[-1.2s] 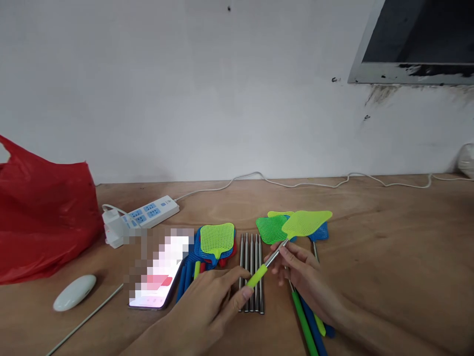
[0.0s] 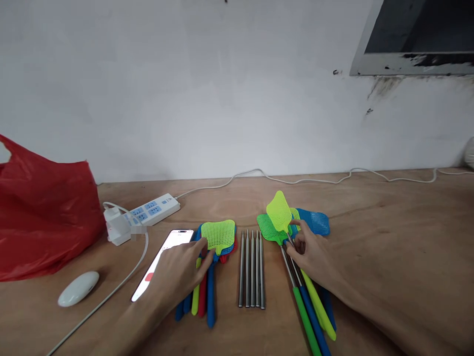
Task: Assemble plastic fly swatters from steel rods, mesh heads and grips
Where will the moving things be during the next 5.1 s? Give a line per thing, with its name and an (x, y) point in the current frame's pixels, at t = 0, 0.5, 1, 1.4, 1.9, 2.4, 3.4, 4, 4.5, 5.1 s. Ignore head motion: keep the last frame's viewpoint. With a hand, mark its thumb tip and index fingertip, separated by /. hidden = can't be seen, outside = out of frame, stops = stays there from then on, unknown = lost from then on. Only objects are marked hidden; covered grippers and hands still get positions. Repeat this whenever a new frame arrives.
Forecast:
blue plastic grip: (210, 297) (210, 297) (210, 297) (211, 304) (214, 299) (224, 291) (228, 285) (230, 288) (233, 296) (242, 276)
steel rod: (262, 270) (262, 270) (262, 270) (270, 277) (278, 277) (283, 250) (281, 251) (279, 263) (281, 276) (288, 256)
left hand: (210, 249)/(201, 257) (217, 274)/(206, 266) (221, 279)/(208, 272) (223, 282)/(216, 271) (230, 272)/(211, 276) (230, 279)/(229, 275) (239, 282)/(239, 293) (240, 289)/(240, 294) (244, 300)/(245, 304) (241, 287)/(237, 299)
right hand: (289, 242)/(287, 228) (294, 239)/(291, 215) (282, 280)/(262, 276) (285, 289)/(273, 293) (280, 279)/(274, 279) (281, 247)/(280, 234) (292, 233)/(289, 243) (284, 257)/(273, 262) (279, 285)/(262, 280) (286, 256)/(273, 258)

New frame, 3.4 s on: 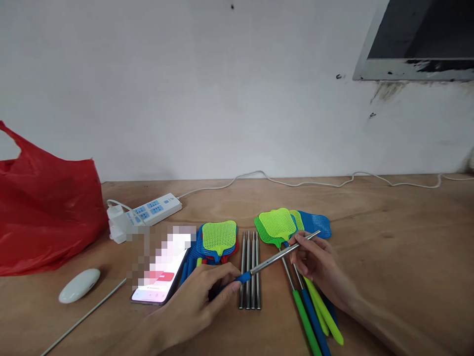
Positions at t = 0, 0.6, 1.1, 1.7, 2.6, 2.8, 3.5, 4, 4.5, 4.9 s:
blue plastic grip: (230, 286) (231, 289) (235, 296) (244, 277) (287, 277) stops
steel rod: (284, 252) (281, 264) (283, 277) (289, 257) (302, 239) (301, 237) stops
blue mesh swatter head: (217, 244) (217, 244) (217, 244) (217, 244) (217, 244) (218, 243) (225, 254) (226, 257) (222, 273) (222, 273)
lime green mesh swatter head: (219, 235) (219, 235) (219, 235) (219, 235) (219, 235) (219, 235) (226, 238) (229, 240) (227, 246) (242, 237)
left hand: (240, 282)/(240, 294) (241, 290)/(241, 295) (246, 301)/(246, 306) (243, 288)/(239, 300) (222, 257)/(221, 261) (222, 259)/(223, 257) (230, 271)/(228, 264) (224, 274)/(229, 264) (230, 292)/(224, 287) (227, 289)/(230, 284)
right hand: (295, 234)/(292, 244) (287, 258)/(275, 263) (282, 286)/(264, 281) (289, 257)/(276, 260) (287, 254)/(285, 263) (288, 252)/(285, 263) (288, 249)/(285, 263) stops

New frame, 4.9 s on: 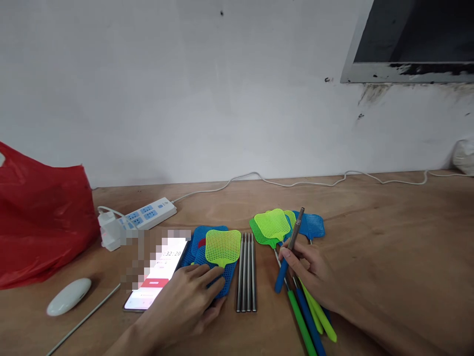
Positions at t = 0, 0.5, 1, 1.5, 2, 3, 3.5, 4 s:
blue plastic grip: (281, 275) (281, 275) (281, 275) (280, 277) (307, 301) (311, 303) (312, 303) (256, 310)
steel rod: (295, 233) (295, 233) (295, 233) (289, 234) (265, 255) (257, 269) (260, 270) (282, 262)
blue mesh swatter head: (217, 277) (207, 279) (225, 263) (215, 234) (209, 232) (208, 234) (213, 237) (310, 218)
left hand: (222, 293)/(225, 288) (210, 297)/(219, 297) (205, 267)/(215, 267) (212, 252)/(204, 237) (214, 248)/(195, 221) (216, 249)/(191, 231) (222, 252)/(198, 234) (219, 251)/(222, 251)
right hand: (281, 249)/(281, 265) (281, 248)/(281, 263) (281, 248)/(282, 264) (277, 252)/(278, 265) (273, 262)/(262, 256) (267, 277)/(256, 273) (267, 278)/(256, 274) (284, 244)/(277, 263)

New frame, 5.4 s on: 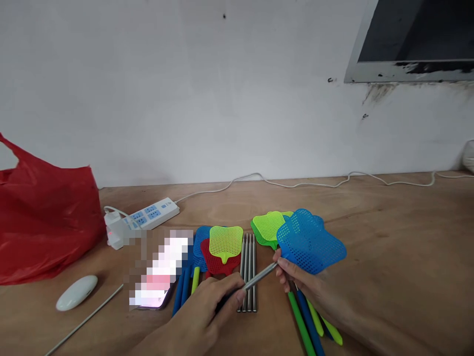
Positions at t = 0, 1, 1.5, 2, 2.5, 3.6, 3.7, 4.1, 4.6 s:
blue plastic grip: (223, 302) (210, 301) (220, 297) (222, 294) (234, 281) (296, 325) stops
steel rod: (259, 276) (248, 276) (258, 271) (260, 270) (270, 256) (285, 274) (284, 274) (282, 277) (282, 277)
blue mesh swatter head: (311, 242) (308, 239) (316, 239) (319, 239) (316, 227) (279, 224) (278, 226) (278, 232) (278, 232)
left hand: (249, 291)/(243, 311) (232, 296)/(228, 311) (248, 288)/(245, 304) (249, 289)/(246, 301) (247, 282)/(242, 288) (208, 255)/(197, 258) (210, 258)/(198, 258) (206, 282)/(198, 260) (198, 297)/(192, 274)
right hand: (280, 257)/(273, 260) (289, 243)/(271, 254) (290, 252)/(271, 261) (292, 252)/(272, 259) (291, 241)/(281, 243) (280, 249)/(297, 266) (281, 250)/(297, 266) (282, 250)/(295, 264) (275, 269)/(272, 274)

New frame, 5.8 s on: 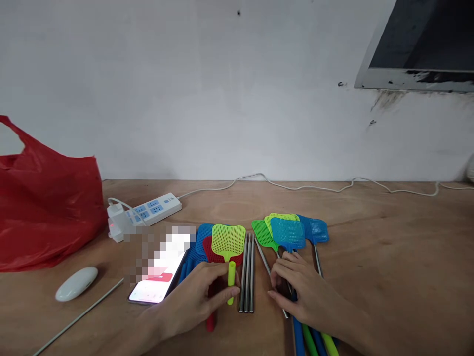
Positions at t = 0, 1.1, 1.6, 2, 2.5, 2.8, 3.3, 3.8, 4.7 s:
lime green plastic grip: (231, 283) (233, 279) (232, 286) (233, 286) (235, 290) (236, 291) (238, 293) (292, 283) (287, 282)
steel rod: (270, 276) (280, 262) (296, 246) (290, 252) (286, 256) (288, 259) (280, 273) (326, 245) (301, 239)
lime green mesh swatter head: (228, 240) (228, 240) (228, 240) (228, 240) (228, 240) (228, 240) (228, 240) (228, 240) (225, 253)
left hand: (240, 288)/(231, 297) (239, 288)/(231, 292) (240, 293)/(233, 297) (240, 294)/(234, 297) (241, 297)/(232, 304) (241, 298)/(234, 304) (243, 301)/(236, 307) (230, 267)/(234, 256) (225, 275)/(229, 248)
right hand: (274, 289)/(278, 291) (281, 267)/(279, 262) (293, 246)/(286, 249) (290, 247)/(284, 246) (284, 253)/(283, 256) (288, 252)/(283, 257) (278, 270)/(276, 273) (322, 235)/(312, 247) (281, 259)/(281, 274)

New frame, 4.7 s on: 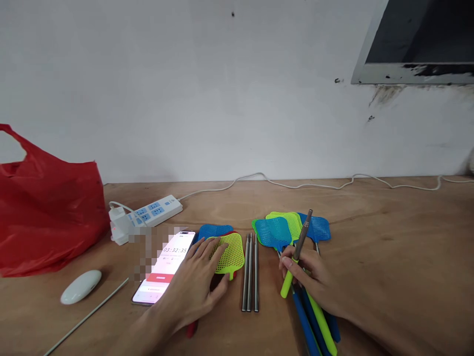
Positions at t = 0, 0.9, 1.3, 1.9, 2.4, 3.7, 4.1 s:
lime green plastic grip: (288, 280) (312, 286) (314, 290) (333, 313) (335, 316) (334, 318) (274, 315)
steel rod: (301, 237) (296, 231) (292, 238) (273, 264) (270, 276) (275, 268) (289, 259)
lime green mesh swatter head: (227, 253) (226, 254) (224, 244) (221, 243) (222, 244) (232, 232) (306, 209)
left hand: (227, 275)/(230, 248) (227, 274)/(221, 247) (231, 263)/(220, 236) (229, 257)/(217, 233) (230, 258)/(218, 234) (226, 258)/(219, 226) (218, 250)/(217, 257)
right hand: (282, 257)/(283, 272) (291, 236)/(285, 255) (286, 242)/(278, 227) (282, 280)/(263, 251) (284, 296)/(259, 264) (275, 272)/(261, 259) (290, 243)/(282, 255)

